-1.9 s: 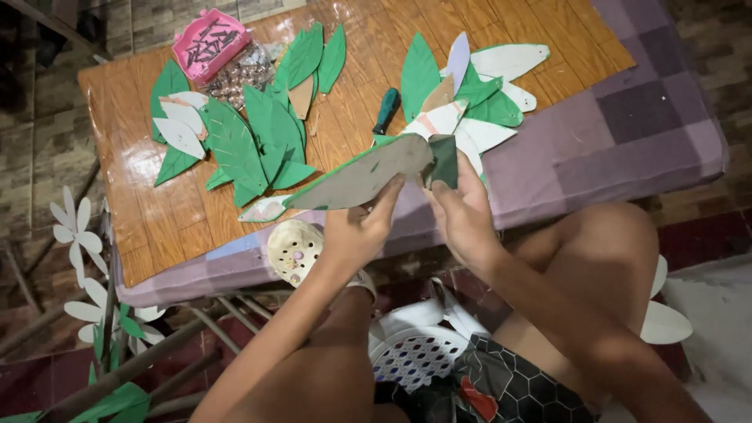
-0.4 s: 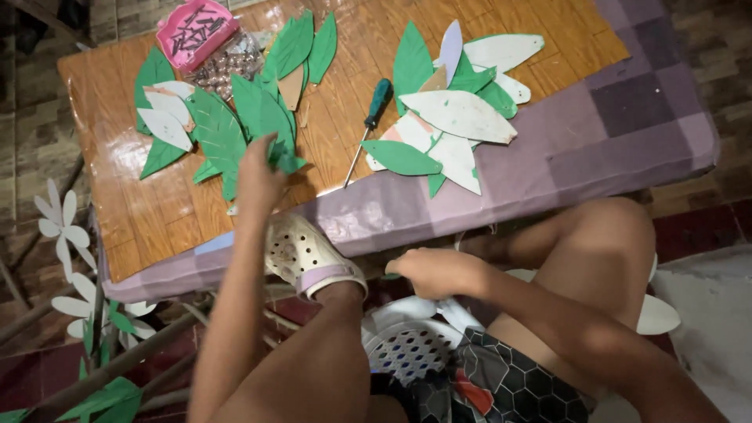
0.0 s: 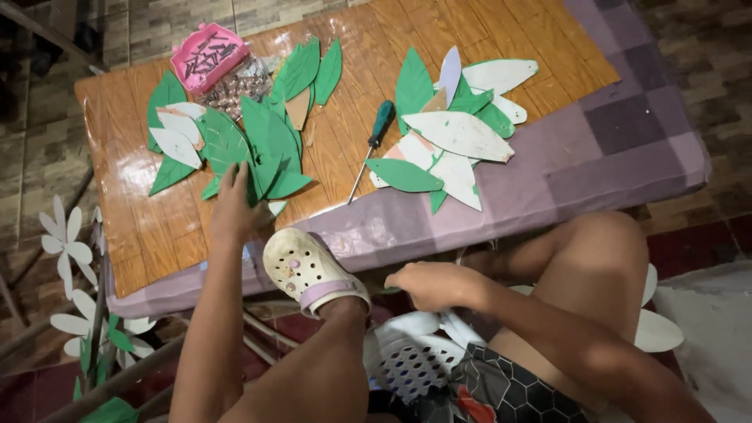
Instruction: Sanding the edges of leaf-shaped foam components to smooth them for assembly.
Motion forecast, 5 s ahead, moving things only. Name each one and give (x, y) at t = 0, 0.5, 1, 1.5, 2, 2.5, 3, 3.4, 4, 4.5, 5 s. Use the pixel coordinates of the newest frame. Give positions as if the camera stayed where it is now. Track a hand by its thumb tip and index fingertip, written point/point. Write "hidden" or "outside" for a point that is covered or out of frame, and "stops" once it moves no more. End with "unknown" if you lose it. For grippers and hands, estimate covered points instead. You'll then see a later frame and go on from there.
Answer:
dark folded sandpaper: (391, 289) (411, 228) (410, 198) (348, 207) (355, 207) (379, 193) (374, 206) (391, 194) (379, 208) (386, 202) (391, 194)
large green veined foam leaf with orange back: (227, 148) (222, 154) (360, 214) (343, 212) (351, 224) (363, 224) (362, 229) (369, 225) (361, 227) (372, 224) (380, 216)
left hand: (267, 208)/(247, 163) (238, 188)/(220, 160) (329, 237)/(336, 232) (348, 225)/(343, 221) (350, 235)/(339, 233) (352, 239)/(340, 235) (350, 248)/(342, 238) (347, 246)/(340, 240) (339, 259)/(330, 229) (338, 240)/(328, 242) (338, 228)/(325, 222)
right hand: (421, 289)/(388, 283) (435, 242)/(398, 227) (400, 198)/(392, 187) (378, 217)/(345, 195) (387, 219)/(354, 195) (406, 207)/(380, 183) (404, 224)/(369, 199) (411, 210)/(389, 189) (402, 220)/(375, 199) (408, 217)/(384, 195) (410, 210)/(388, 188)

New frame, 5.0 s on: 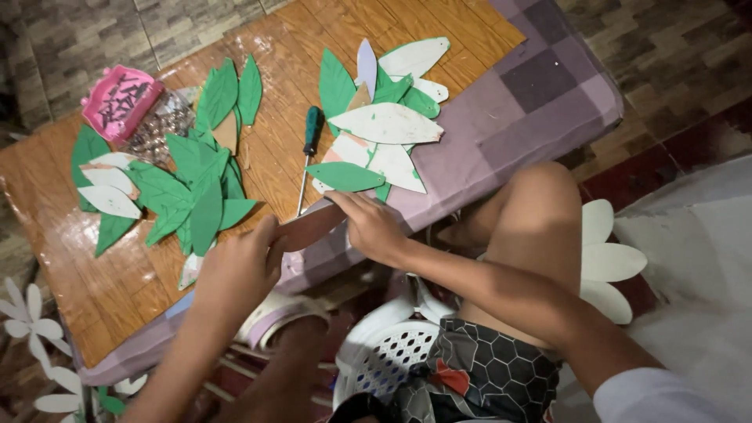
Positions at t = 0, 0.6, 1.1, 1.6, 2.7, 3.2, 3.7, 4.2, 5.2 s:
dark folded sandpaper: (330, 199) (334, 195) (331, 200) (324, 218) (326, 218) (340, 211) (363, 196) (376, 205) (368, 213)
large green veined foam leaf with orange back: (308, 228) (317, 220) (312, 243) (301, 251) (295, 255) (296, 255) (294, 247) (348, 227) (352, 257)
left hand: (284, 245)/(270, 242) (289, 241)/(295, 218) (315, 248)/(312, 243) (299, 259)/(291, 265) (288, 269)/(278, 269) (283, 269)/(277, 274) (296, 273)/(295, 279) (313, 259)/(285, 240) (344, 256)/(345, 257)
right hand: (353, 210)/(325, 194) (357, 207)/(328, 189) (353, 216)/(324, 196) (349, 226)/(319, 214) (353, 230)/(326, 213) (362, 227)/(338, 207) (370, 216)/(356, 191) (355, 213)/(358, 196) (358, 212)/(356, 207)

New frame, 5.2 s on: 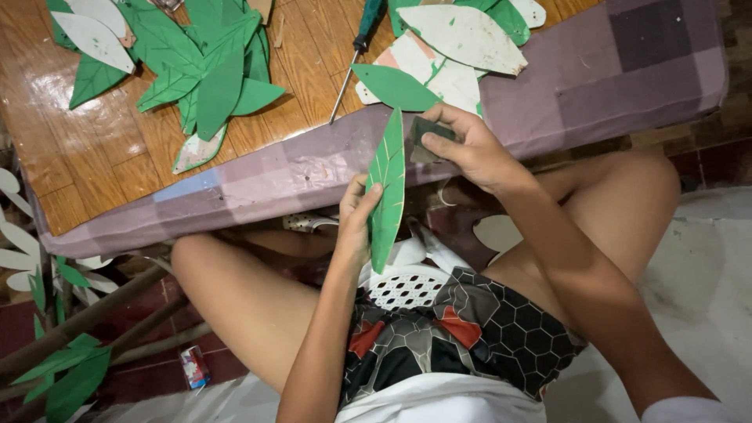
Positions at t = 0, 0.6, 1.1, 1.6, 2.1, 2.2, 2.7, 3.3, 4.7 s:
dark folded sandpaper: (430, 140) (425, 157) (434, 129) (428, 154) (441, 112) (478, 84) (440, 123) (430, 126) (435, 111)
large green veined foam leaf with orange back: (385, 188) (390, 194) (395, 198) (393, 197) (400, 200) (396, 202) (394, 182) (397, 189) (403, 177)
left hand: (377, 185)/(376, 186) (382, 184)/(385, 190) (387, 184)/(390, 192) (385, 184)/(389, 192) (393, 189)/(394, 196) (390, 192)/(391, 198) (389, 207)/(378, 172) (397, 217)/(389, 178) (406, 211)/(398, 171)
right hand: (421, 135)/(417, 129) (409, 147)/(425, 144) (421, 115)/(441, 120) (414, 142)/(431, 144) (434, 96)/(453, 100) (479, 63)/(494, 75) (443, 106)/(444, 113) (443, 107)/(434, 102) (428, 122)/(437, 99)

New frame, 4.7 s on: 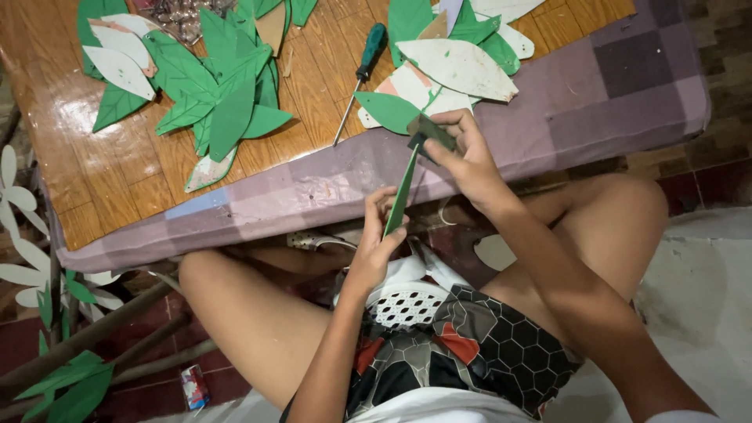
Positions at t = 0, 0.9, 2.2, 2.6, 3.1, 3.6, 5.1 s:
dark folded sandpaper: (431, 134) (439, 136) (411, 157) (402, 155) (388, 150) (395, 143) (390, 147)
large green veined foam leaf with orange back: (402, 195) (401, 193) (393, 200) (382, 201) (371, 197) (380, 198) (373, 194)
left hand: (404, 227)/(397, 190) (402, 225)/(400, 191) (400, 222)/(390, 203) (397, 220)/(384, 208) (384, 220)/(374, 205) (385, 228)/(382, 208) (388, 218)/(378, 197)
right hand: (425, 144)/(433, 123) (429, 140)/(439, 121) (429, 168)/(409, 149) (407, 177)/(395, 155) (390, 170)/(376, 150) (404, 168)/(389, 146) (396, 171)/(381, 155)

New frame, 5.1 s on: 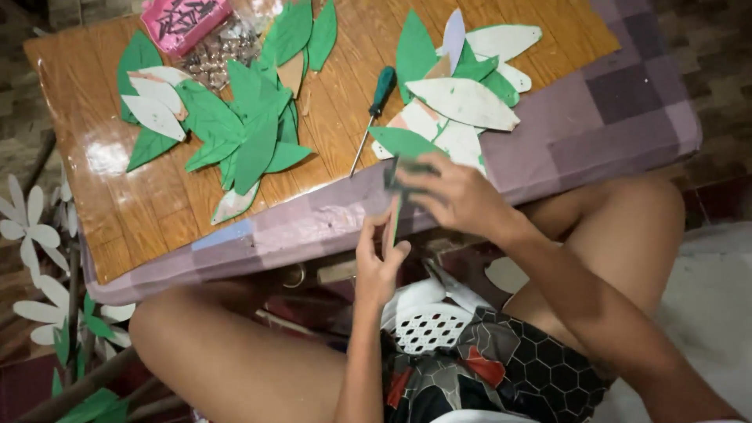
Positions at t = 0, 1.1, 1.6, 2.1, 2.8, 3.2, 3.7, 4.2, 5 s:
dark folded sandpaper: (407, 176) (405, 181) (412, 178) (391, 215) (403, 197) (403, 215) (389, 267) (384, 280) (384, 294)
large green veined foam leaf with orange back: (392, 220) (391, 225) (402, 248) (382, 252) (395, 246) (398, 241) (391, 237) (382, 233) (359, 235)
left hand: (407, 242)/(397, 222) (402, 253)/(391, 228) (390, 241)/(394, 219) (373, 221)/(384, 253) (388, 204)/(403, 229) (394, 212)/(409, 230) (384, 213)/(404, 231) (371, 207)/(384, 216) (346, 211)/(364, 231)
right hand: (413, 198)/(399, 183) (408, 205)/(396, 191) (419, 196)/(411, 183) (398, 235)/(384, 221) (411, 215)/(397, 197) (409, 230)/(395, 218) (394, 281)/(380, 276) (391, 293)/(376, 289) (396, 305)/(381, 304)

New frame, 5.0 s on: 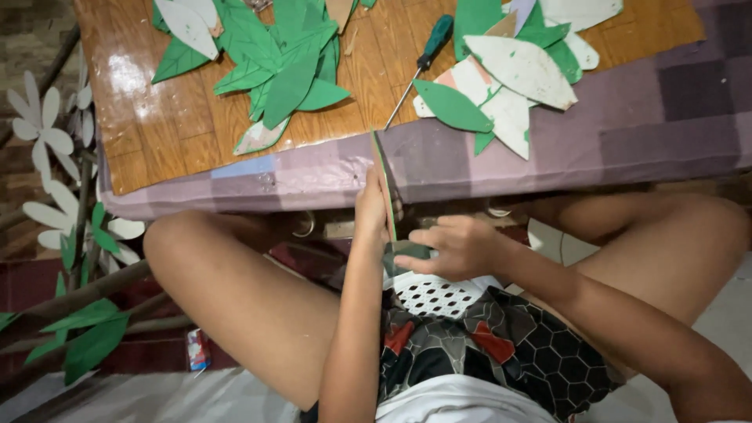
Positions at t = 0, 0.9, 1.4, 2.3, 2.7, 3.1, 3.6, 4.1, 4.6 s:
dark folded sandpaper: (407, 256) (465, 153) (462, 148) (465, 138) (467, 135) (487, 110) (551, 90) (601, 71) (563, 85)
large green veined foam leaf with orange back: (384, 194) (343, 152) (396, 164) (399, 164) (401, 165) (379, 171) (397, 169) (493, 106) (493, 106)
left hand: (375, 166)/(391, 190) (342, 162)/(308, 161) (407, 177)/(387, 161) (412, 182)/(390, 166) (416, 179)/(393, 166) (388, 190)/(368, 182) (400, 188)/(379, 180) (498, 196)/(480, 185) (298, 109)/(267, 80)
right hand: (417, 269)/(401, 265) (481, 158)/(472, 142) (474, 145)/(452, 146) (484, 138)/(466, 128) (484, 136)/(465, 142) (510, 112)/(484, 126) (587, 89)/(532, 94) (635, 76)/(576, 78) (595, 86)/(549, 92)

